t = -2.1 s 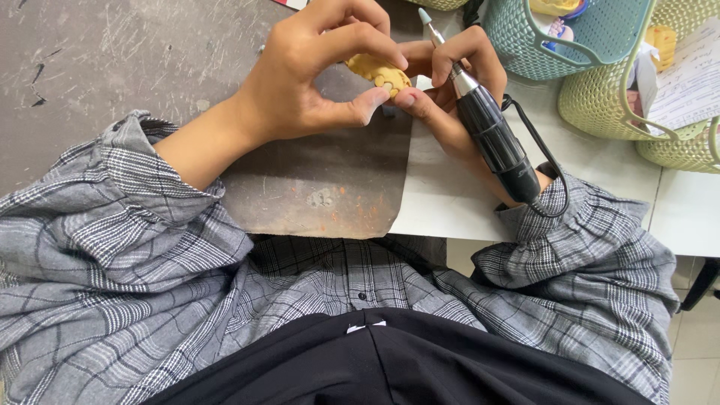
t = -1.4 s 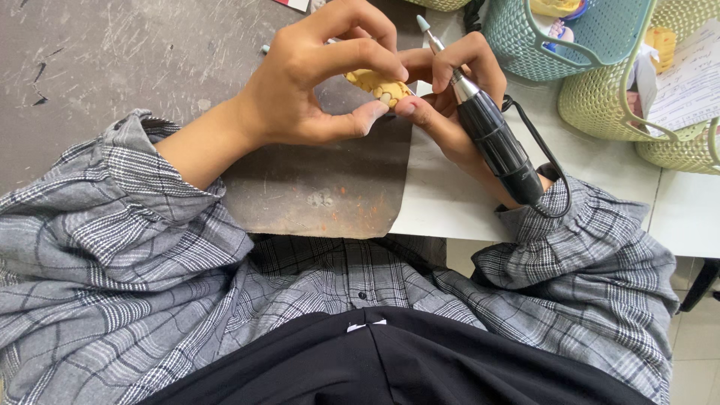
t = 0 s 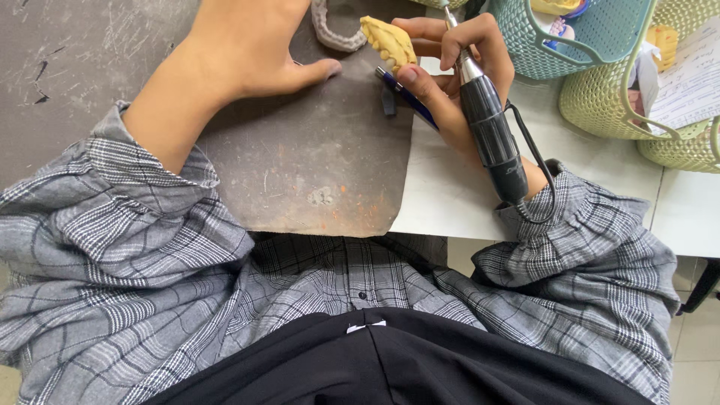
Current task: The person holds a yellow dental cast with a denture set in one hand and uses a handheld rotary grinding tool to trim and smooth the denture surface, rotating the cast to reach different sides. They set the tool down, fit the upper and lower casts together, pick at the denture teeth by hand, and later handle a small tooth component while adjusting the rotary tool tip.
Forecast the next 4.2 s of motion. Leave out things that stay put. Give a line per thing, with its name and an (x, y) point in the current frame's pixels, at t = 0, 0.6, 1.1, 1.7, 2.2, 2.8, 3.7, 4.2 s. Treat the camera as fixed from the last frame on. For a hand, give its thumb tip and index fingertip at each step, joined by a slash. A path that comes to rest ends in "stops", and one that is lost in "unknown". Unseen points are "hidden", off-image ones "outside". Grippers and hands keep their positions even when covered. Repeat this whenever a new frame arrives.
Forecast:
yellow dental cast: (389, 43) (391, 44) (393, 40) (396, 35) (396, 39) (393, 38) (398, 30) (404, 33)
white dental cast: (333, 32) (363, 57) (370, 52) (368, 47) (368, 51) (369, 51) (374, 33) (380, 37)

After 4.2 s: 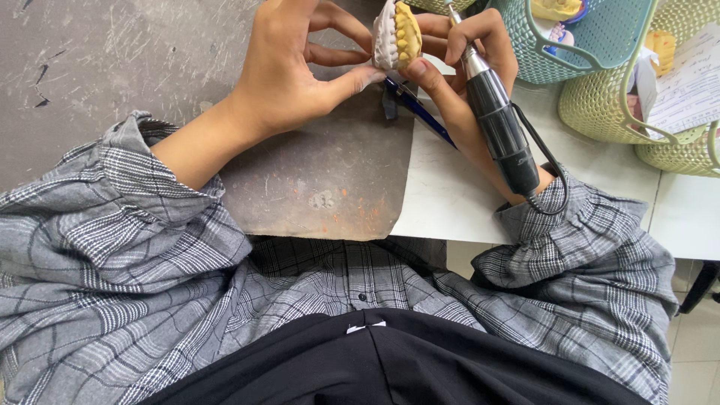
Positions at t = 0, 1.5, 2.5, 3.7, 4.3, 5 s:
yellow dental cast: (407, 34) (403, 59) (389, 58) (378, 62) (362, 89) (369, 90)
white dental cast: (385, 37) (393, 80) (391, 79) (382, 82) (357, 110) (365, 111)
black rotary grinding tool: (494, 110) (477, 142) (481, 128) (485, 114) (441, 143) (452, 154)
left hand: (371, 67)/outside (399, 104)/(404, 46) (385, 109)/(363, 58) (386, 102)/(364, 53) (358, 120)/(355, 78) (366, 123)/(366, 76)
right hand: (413, 63)/(444, 49) (408, 101)/(446, 81) (409, 92)/(447, 77) (401, 94)/(434, 78) (371, 126)/(411, 97) (380, 121)/(423, 108)

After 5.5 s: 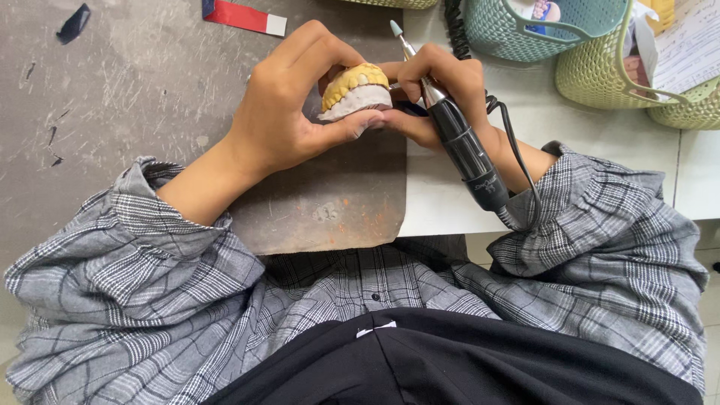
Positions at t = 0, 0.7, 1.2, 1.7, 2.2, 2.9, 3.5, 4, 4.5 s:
yellow dental cast: (354, 81) (360, 67) (371, 66) (353, 86) (359, 80) (352, 71) (341, 61) (306, 29) (385, 108)
white dental cast: (358, 102) (360, 94) (362, 98) (350, 112) (356, 102) (352, 96) (357, 88) (369, 98) hidden
black rotary grinding tool: (454, 133) (455, 135) (456, 138) (442, 153) (451, 145) (432, 138) (429, 131) (410, 122) (354, 125)
left hand: (374, 117)/(350, 72) (370, 114)/(364, 74) (373, 120)/(372, 74) (365, 128)/(358, 81) (367, 119)/(359, 66) (339, 81)/(333, 55) (334, 74)/(314, 53) (283, 34)/(281, 18) (358, 110)/(367, 79)
right hand: (376, 118)/(418, 92) (378, 107)/(420, 85) (378, 113)/(422, 87) (367, 130)/(411, 109) (376, 112)/(418, 91) (364, 101)/(410, 87) (370, 84)/(412, 76) (378, 65)/(399, 58) (316, 99)/(282, 63)

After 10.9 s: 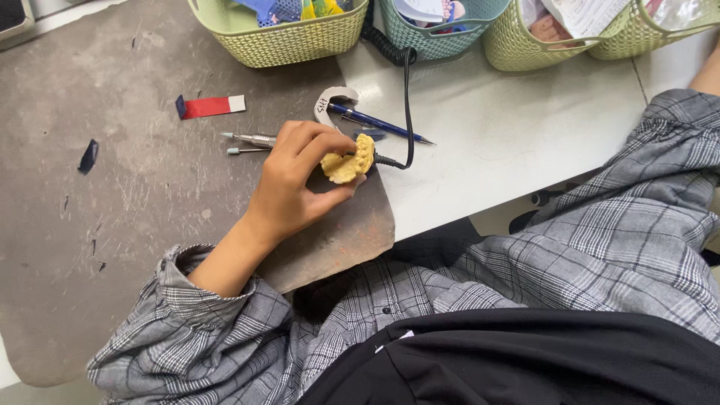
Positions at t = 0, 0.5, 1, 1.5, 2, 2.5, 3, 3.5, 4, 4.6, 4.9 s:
yellow dental cast: (349, 161) (346, 146) (345, 146) (347, 143) (350, 140) (352, 139) (351, 148) (355, 144) (354, 145) stops
left hand: (353, 183)/(346, 147) (354, 164)/(340, 128) (348, 166)/(343, 130) (350, 161)/(339, 133) (349, 159)/(339, 132) (349, 158)/(350, 128) (356, 171)/(337, 126) (359, 167)/(345, 131) stops

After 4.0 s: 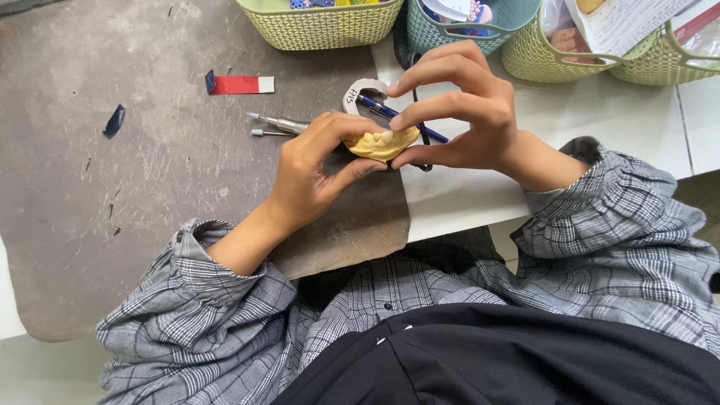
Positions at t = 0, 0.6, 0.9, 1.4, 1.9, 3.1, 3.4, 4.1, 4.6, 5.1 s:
yellow dental cast: (381, 143) (379, 142) (377, 142) (371, 122) (377, 135) (374, 137) (371, 129) (371, 132) (372, 139) (375, 140)
left hand: (379, 165)/(371, 130) (378, 163)/(371, 130) (380, 162)/(371, 126) (369, 141)/(358, 115) (379, 153)/(368, 120) (380, 156)/(362, 124) (375, 154)/(364, 133) (380, 158)/(377, 131) (378, 162)/(366, 111) (378, 162)/(368, 118)
right hand: (390, 158)/(397, 119) (388, 162)/(394, 121) (390, 160)/(379, 127) (398, 132)/(412, 83) (384, 153)/(384, 111) (394, 145)/(395, 120) (389, 140)/(393, 130) (389, 138)/(390, 122) (386, 157)/(389, 113) (387, 157)/(389, 117)

